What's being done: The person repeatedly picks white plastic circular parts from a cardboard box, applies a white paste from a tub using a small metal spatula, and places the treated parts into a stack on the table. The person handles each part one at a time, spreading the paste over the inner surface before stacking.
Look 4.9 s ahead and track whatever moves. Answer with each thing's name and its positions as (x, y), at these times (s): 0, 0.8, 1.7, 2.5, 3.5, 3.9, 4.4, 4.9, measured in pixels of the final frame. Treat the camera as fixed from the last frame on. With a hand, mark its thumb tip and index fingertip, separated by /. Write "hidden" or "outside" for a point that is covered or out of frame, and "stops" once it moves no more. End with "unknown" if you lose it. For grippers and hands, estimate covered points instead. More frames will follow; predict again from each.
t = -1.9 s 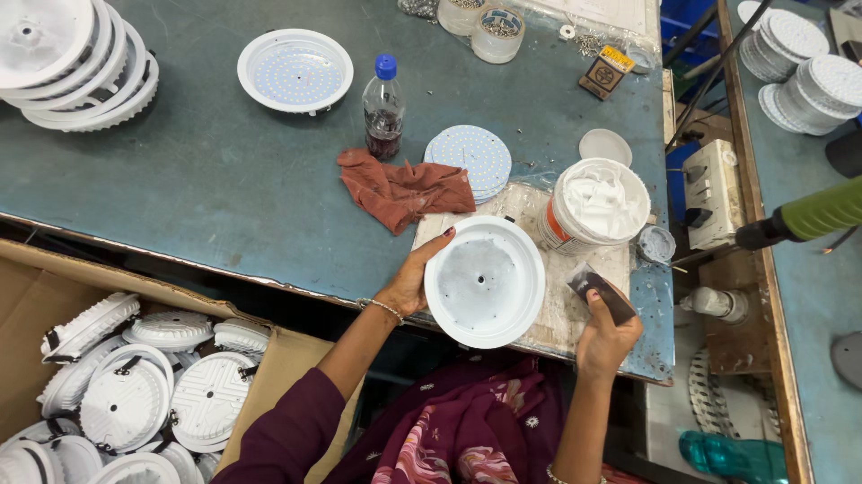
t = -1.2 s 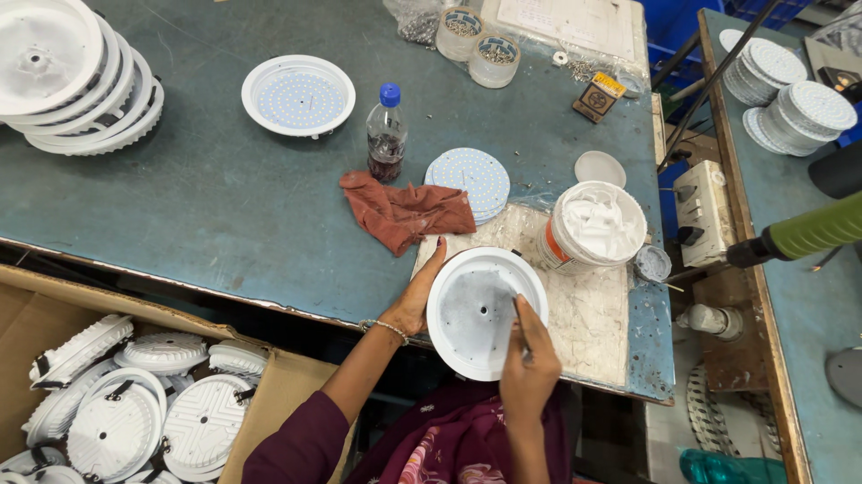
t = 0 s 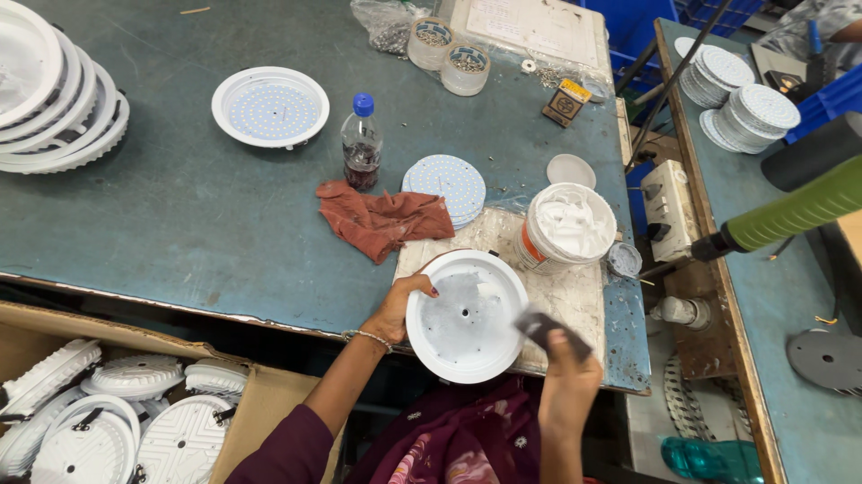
white round plastic housing: (467, 316) (469, 318) (405, 240) (144, 231) (123, 207) stops
white round plastic housing: outside outside outside outside outside outside outside (164, 345)
small flat metal spatula: (551, 335) (562, 345) (564, 299) (556, 287) hidden hidden hidden hidden
left hand: (432, 292)/(455, 272) (425, 293)/(447, 281) (348, 238)/(372, 223) (64, 238)/(80, 216) outside outside outside (163, 381)/(172, 355)
right hand: (559, 331)/(556, 325) (580, 352)/(565, 325) (579, 303)/(575, 294) (555, 277)/(560, 277) unknown

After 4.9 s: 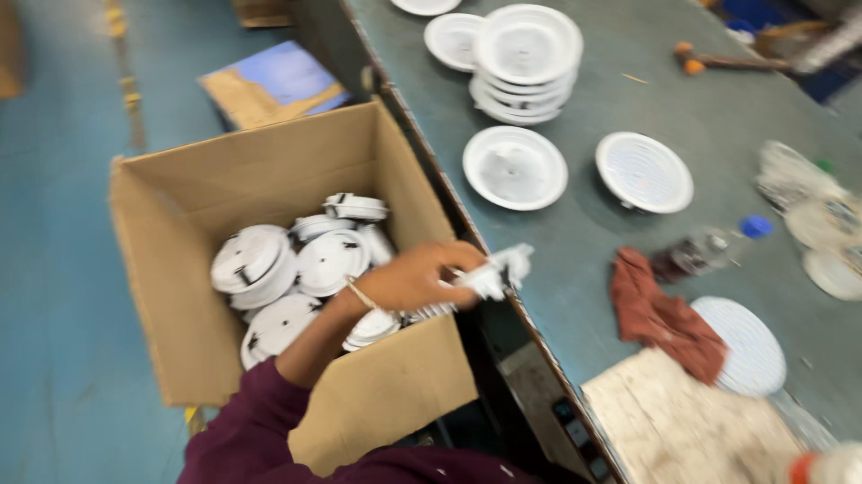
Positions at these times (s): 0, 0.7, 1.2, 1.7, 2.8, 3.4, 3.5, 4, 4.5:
white round plastic housing: (482, 278) (673, 431) (668, 452) (679, 459) (677, 460) (685, 460) (682, 458) stops
left hand: (461, 298)/(472, 286) (711, 466)/(719, 417) (671, 395)/(665, 389) (682, 378)/(703, 404) (683, 385)/(703, 399) (682, 385)/(701, 397) stops
right hand: outside/(772, 480) outside outside outside outside outside outside outside outside

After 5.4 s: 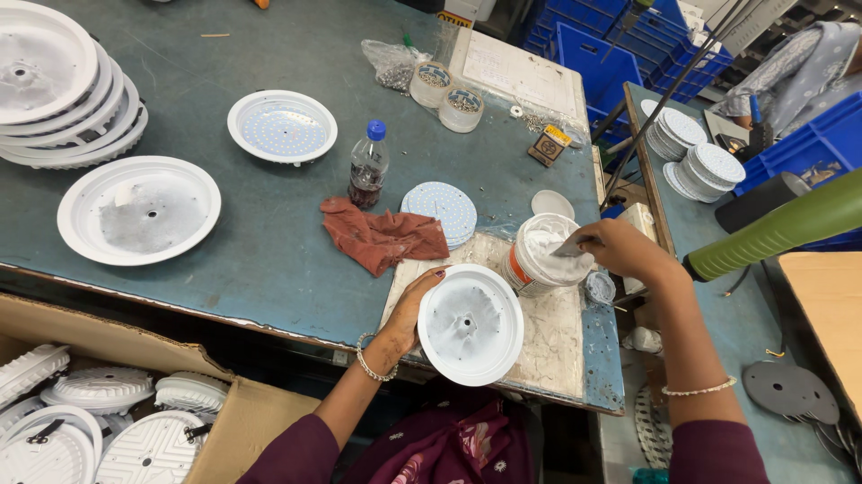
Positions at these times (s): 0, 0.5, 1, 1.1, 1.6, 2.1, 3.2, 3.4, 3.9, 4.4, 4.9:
small flat metal spatula: (572, 245) (583, 229) (569, 241) (572, 229) (560, 236) (572, 225) (556, 245) (570, 246) (586, 240) (590, 241) (584, 255)
right hand: (583, 247)/(571, 238) (585, 228)/(589, 208) (583, 242)/(579, 230) (587, 233)/(587, 219) (572, 241)/(558, 231) (582, 231)/(573, 218) (558, 253)/(542, 246) (581, 249)/(569, 242) (598, 240)/(595, 235) (603, 243)/(597, 237) (586, 251)/(594, 229)

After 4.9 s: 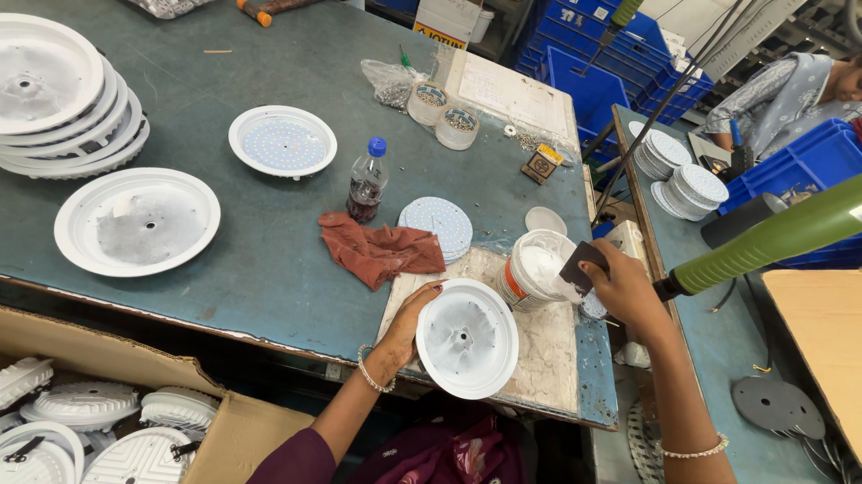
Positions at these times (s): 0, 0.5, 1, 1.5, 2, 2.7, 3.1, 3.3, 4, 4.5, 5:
small flat metal spatula: (580, 270) (592, 264) (488, 323) (483, 341) (471, 365) (513, 325) (485, 296) (464, 295) (472, 365) (491, 351) (451, 338)
right hand: (583, 266)/(590, 245) (599, 264)/(606, 253) (497, 348)/(493, 319) (485, 374)/(478, 346) (483, 382)/(477, 361) (511, 318)/(514, 323) (478, 294)/(483, 308) (456, 301)/(461, 305) (500, 382)/(468, 371) (502, 360)/(491, 342) (452, 345)/(459, 324)

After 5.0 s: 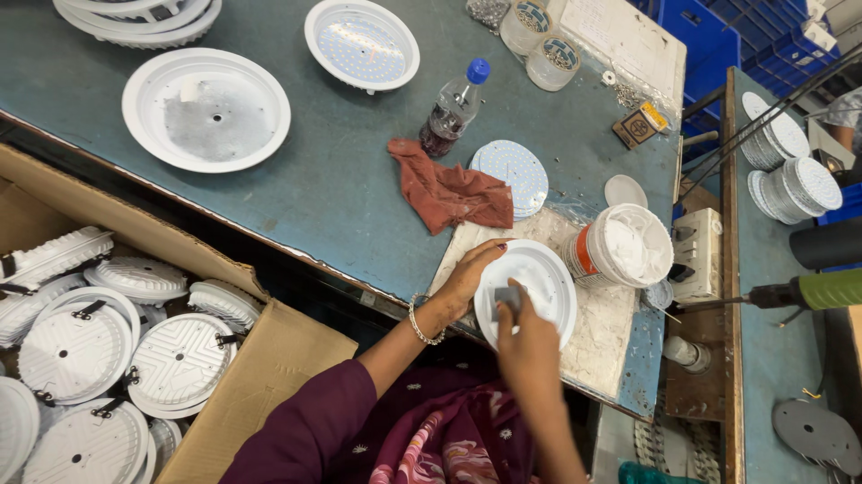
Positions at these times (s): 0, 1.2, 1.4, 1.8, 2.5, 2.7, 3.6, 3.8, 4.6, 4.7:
small flat metal spatula: (506, 301) (533, 261) (505, 274) (535, 262) (534, 299) (525, 285) (525, 341) (560, 309) (520, 329) (524, 350)
right hand: (507, 308)/(516, 288) (529, 262)/(530, 272) (502, 278)/(504, 269) (529, 268)/(531, 268) (550, 317)/(531, 296) (533, 295)/(517, 272) (536, 349)/(524, 326) (559, 319)/(553, 302) (529, 341)/(515, 320) (533, 355)/(517, 332)

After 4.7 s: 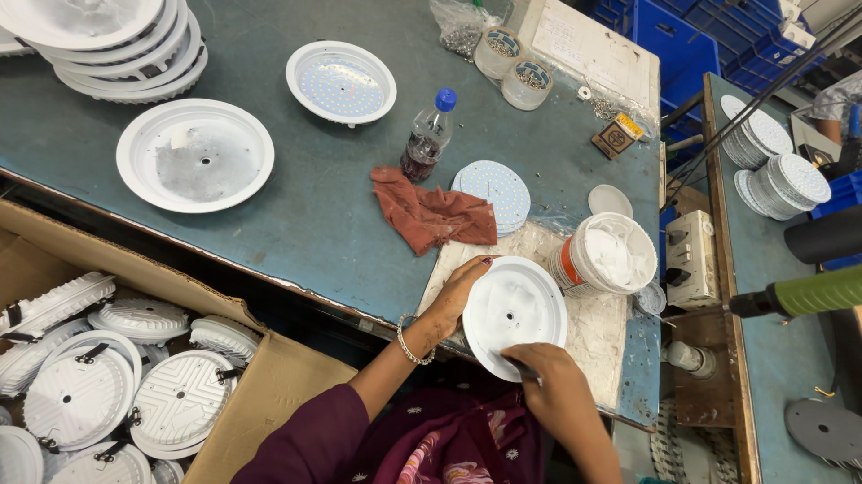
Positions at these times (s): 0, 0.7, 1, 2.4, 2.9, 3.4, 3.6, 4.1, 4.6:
small flat metal spatula: (519, 364) (547, 344) (550, 300) (505, 291) (536, 361) (526, 351) (527, 337) (529, 364) (502, 340)
right hand: (527, 369)/(510, 347) (546, 347)/(536, 334) (544, 301)/(542, 286) (510, 302)/(502, 280) (554, 369)/(528, 352) (532, 367)/(528, 337) (532, 349)/(522, 327) (543, 375)/(528, 351) (502, 366)/(509, 321)

